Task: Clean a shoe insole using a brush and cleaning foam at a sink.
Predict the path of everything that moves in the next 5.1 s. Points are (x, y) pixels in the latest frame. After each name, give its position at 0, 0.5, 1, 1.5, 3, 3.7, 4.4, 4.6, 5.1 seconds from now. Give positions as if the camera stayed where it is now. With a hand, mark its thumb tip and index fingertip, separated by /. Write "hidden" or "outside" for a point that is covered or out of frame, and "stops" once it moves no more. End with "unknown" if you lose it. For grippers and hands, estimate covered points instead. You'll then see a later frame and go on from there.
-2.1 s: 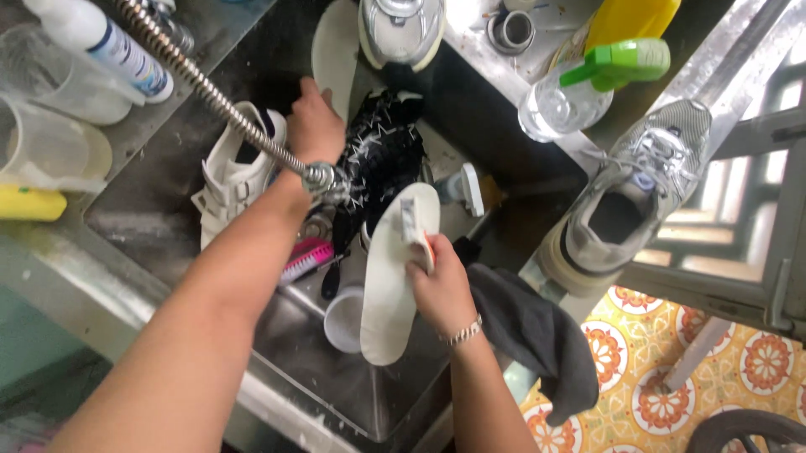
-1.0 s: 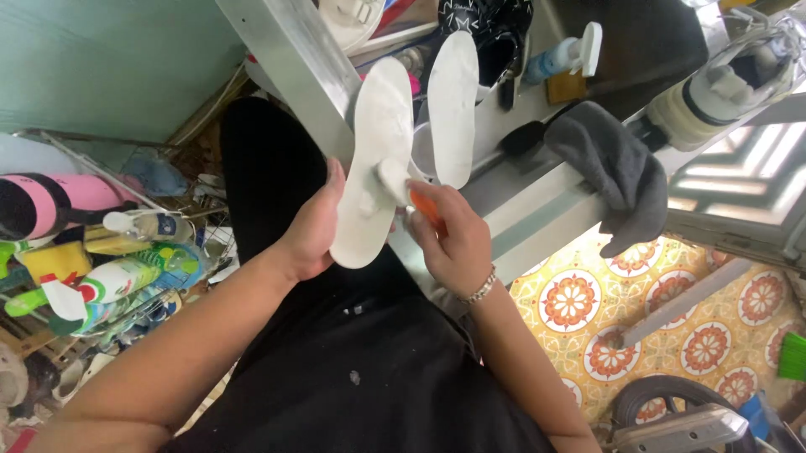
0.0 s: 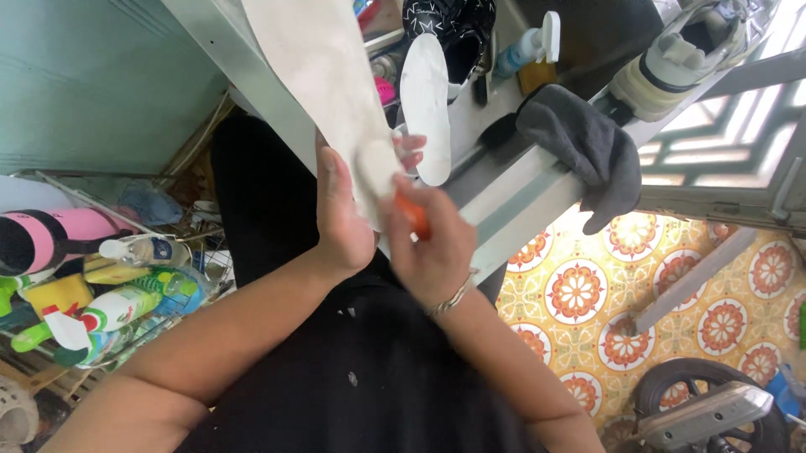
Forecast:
white shoe insole: (330, 82) (330, 89) (336, 80) (359, 87) (317, 94) (390, 172) (448, 221) stops
white scrub brush with orange grip: (395, 189) (413, 208) (390, 220) (417, 187) hidden (486, 153) (481, 215) (525, 193) (487, 200)
left hand: (320, 150)/(380, 112) (315, 155)/(370, 122) (311, 153)/(373, 121) (339, 158)/(390, 131) (282, 135)/(348, 116) (357, 164)/(403, 190) (430, 202)/(451, 236) stops
right hand: (399, 200)/(411, 187) (400, 218)/(418, 210) (387, 224)/(409, 219) (411, 205)/(424, 195) (399, 163)/(405, 154) (488, 178)/(493, 145) (477, 224)/(485, 218) (518, 196)/(531, 189) (479, 211)/(491, 196)

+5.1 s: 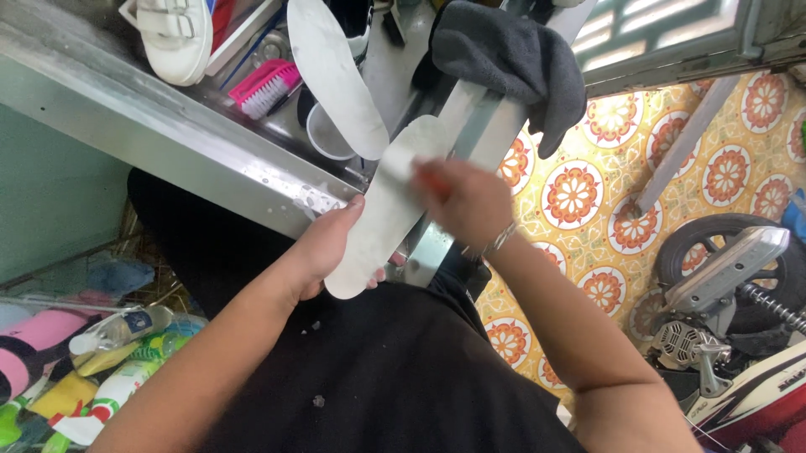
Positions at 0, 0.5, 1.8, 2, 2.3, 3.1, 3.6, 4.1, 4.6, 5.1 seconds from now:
white shoe insole: (388, 208) (387, 208) (387, 206) (382, 210) (385, 208) (380, 209) (382, 211) (383, 208) (384, 208) (379, 191)
white scrub brush with orange grip: (417, 172) (394, 194) (444, 144) (422, 149) (438, 143) (414, 170) (405, 171) (456, 132) (444, 160) (382, 223)
left hand: (359, 197)/(393, 224) (362, 195)/(391, 227) (362, 194)/(395, 224) (359, 197)/(391, 227) (358, 196)/(391, 226) (361, 196)/(386, 232) (360, 198)/(384, 230) (359, 196)/(385, 228) (357, 195)/(385, 224) (332, 168)/(384, 194)
right hand: (412, 187)/(419, 166) (396, 209)/(394, 192) (436, 150)/(445, 137) (416, 162)/(425, 150) (431, 153)/(442, 142) (411, 185)/(418, 164) (412, 185)/(407, 169) (446, 143)/(455, 131) (438, 171)/(447, 160) (382, 235)/(383, 216)

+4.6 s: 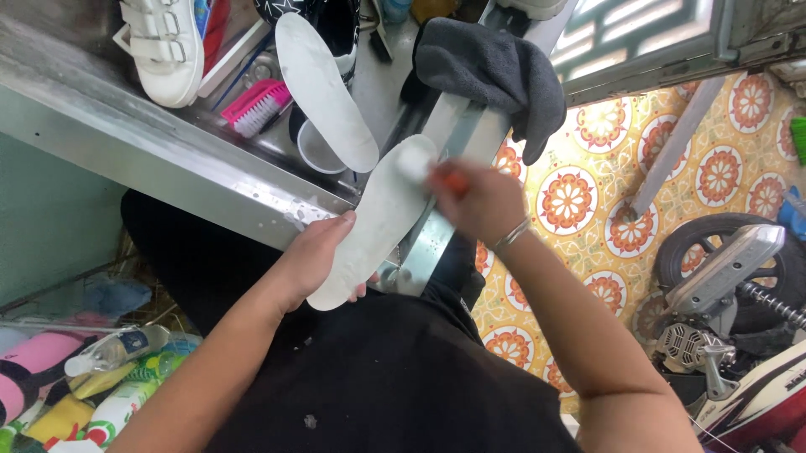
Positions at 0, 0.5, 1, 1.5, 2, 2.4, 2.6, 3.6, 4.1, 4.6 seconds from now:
white shoe insole: (377, 223) (371, 206) (371, 209) (375, 206) (374, 204) (345, 142) (347, 140) (358, 159) (358, 199) (384, 178)
white scrub brush with orange grip: (433, 172) (374, 238) (394, 213) (406, 218) (409, 215) (374, 236) (390, 193) (406, 218) (445, 182) (437, 209)
left hand: (350, 211)/(379, 238) (324, 186)/(377, 209) (316, 185)/(382, 216) (317, 189)/(385, 216) (308, 198)/(386, 216) (294, 195)/(354, 186) (311, 197)/(362, 176) (304, 180)/(378, 190) (312, 194)/(387, 213) (328, 197)/(389, 217)
right hand: (428, 184)/(436, 172) (375, 249)/(376, 231) (388, 224)/(399, 216) (399, 227)/(410, 214) (404, 225)/(413, 211) (370, 252)/(377, 232) (383, 203)/(396, 187) (409, 229)/(413, 214) (444, 188)/(451, 175) (436, 218)/(443, 207)

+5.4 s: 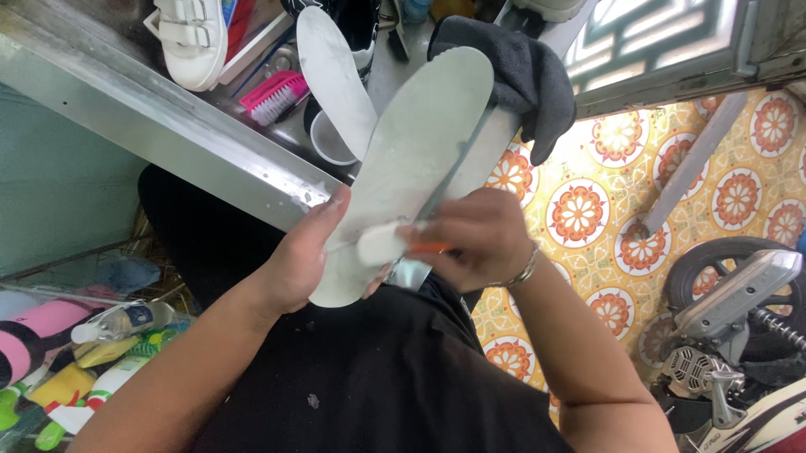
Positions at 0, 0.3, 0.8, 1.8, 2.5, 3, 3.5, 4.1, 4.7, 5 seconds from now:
white shoe insole: (401, 174) (348, 123) (262, 96) (299, 101) (361, 69) (403, 24) (394, 34) (370, 45) outside outside
white scrub brush with orange grip: (405, 244) (382, 215) (368, 214) (419, 110) (416, 12) outside outside outside outside outside
left hand: (343, 188)/(397, 214) (311, 165)/(364, 150) (272, 181)/(330, 133) (266, 129)/(331, 117) outside outside outside outside outside outside
right hand: (415, 252)/(409, 236) (381, 230)/(389, 208) (369, 231)/(375, 212) (415, 129)/(414, 137) (380, 53)/(393, 40) (420, 22)/(435, 7) (414, 27)/(429, 10) (389, 29)/(408, 24) outside outside

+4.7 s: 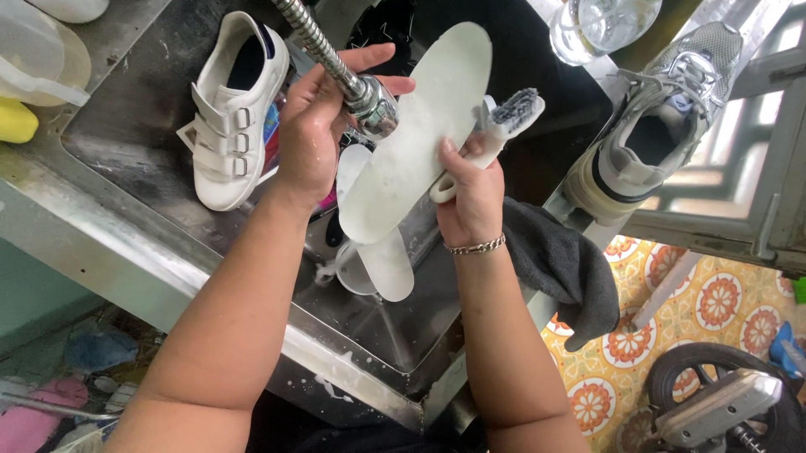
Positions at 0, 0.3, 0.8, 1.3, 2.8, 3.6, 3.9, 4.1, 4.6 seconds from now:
white shoe insole: (418, 136) (430, 126) (452, 105) (434, 120) (403, 64) (408, 75) (421, 77) (418, 86) (366, 105)
white scrub brush with orange grip: (494, 138) (508, 138) (518, 135) (506, 131) (413, 137) (424, 134) (431, 143) (417, 153) (449, 133)
chrome flexible faucet sprayer: (370, 103) (365, 101) (357, 100) (350, 90) (335, 83) stops
left hand: (336, 62)/(386, 51) (332, 62)/(377, 46) (327, 65)/(365, 39) (327, 67)/(354, 39) (360, 83)/(415, 84) (362, 103)/(412, 94) (374, 102)/(431, 96) (379, 108)/(425, 106) (361, 113)/(366, 101)
right hand: (446, 142)/(465, 142) (466, 131)/(484, 144) (479, 122)/(494, 141) (473, 120)/(484, 136) (405, 145)/(420, 133) (414, 143)/(430, 136) (423, 150)/(440, 147) (411, 158)/(429, 152) (417, 159)/(432, 157)

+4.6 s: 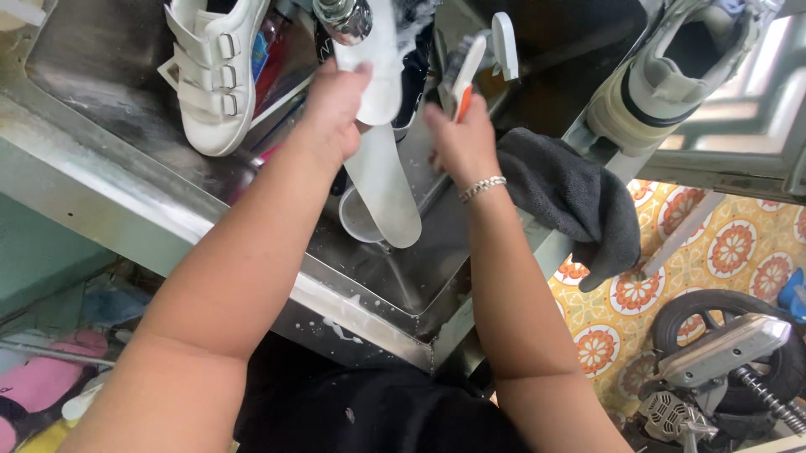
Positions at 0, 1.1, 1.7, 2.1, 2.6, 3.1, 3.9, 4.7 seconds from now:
white shoe insole: (373, 50) (265, 34) (356, 66) (393, 14) outside (327, 79) (403, 74) (409, 62)
white shoe insole: (378, 176) (379, 37) (430, 34) (451, 48) (419, 71) (377, 151) (435, 157) (423, 174)
white scrub brush with orange grip: (463, 78) (438, 33) (510, 40) (520, 65) (493, 67) (434, 109) (450, 101) (418, 115)
left hand: (368, 59)/(373, 46) (288, 70)/(277, 53) (367, 106)/(374, 72) (387, 84)/(417, 70) (397, 118)/(407, 96) (362, 113)/(370, 106) (425, 116)/(430, 76) (416, 131)/(432, 90)
right hand: (429, 107)/(445, 106) (391, 60)/(415, 58) (454, 44)/(484, 59) (453, 78)/(485, 91) (424, 87)/(463, 59) (385, 144)/(414, 128) (444, 106)/(460, 98) (428, 110)/(443, 97)

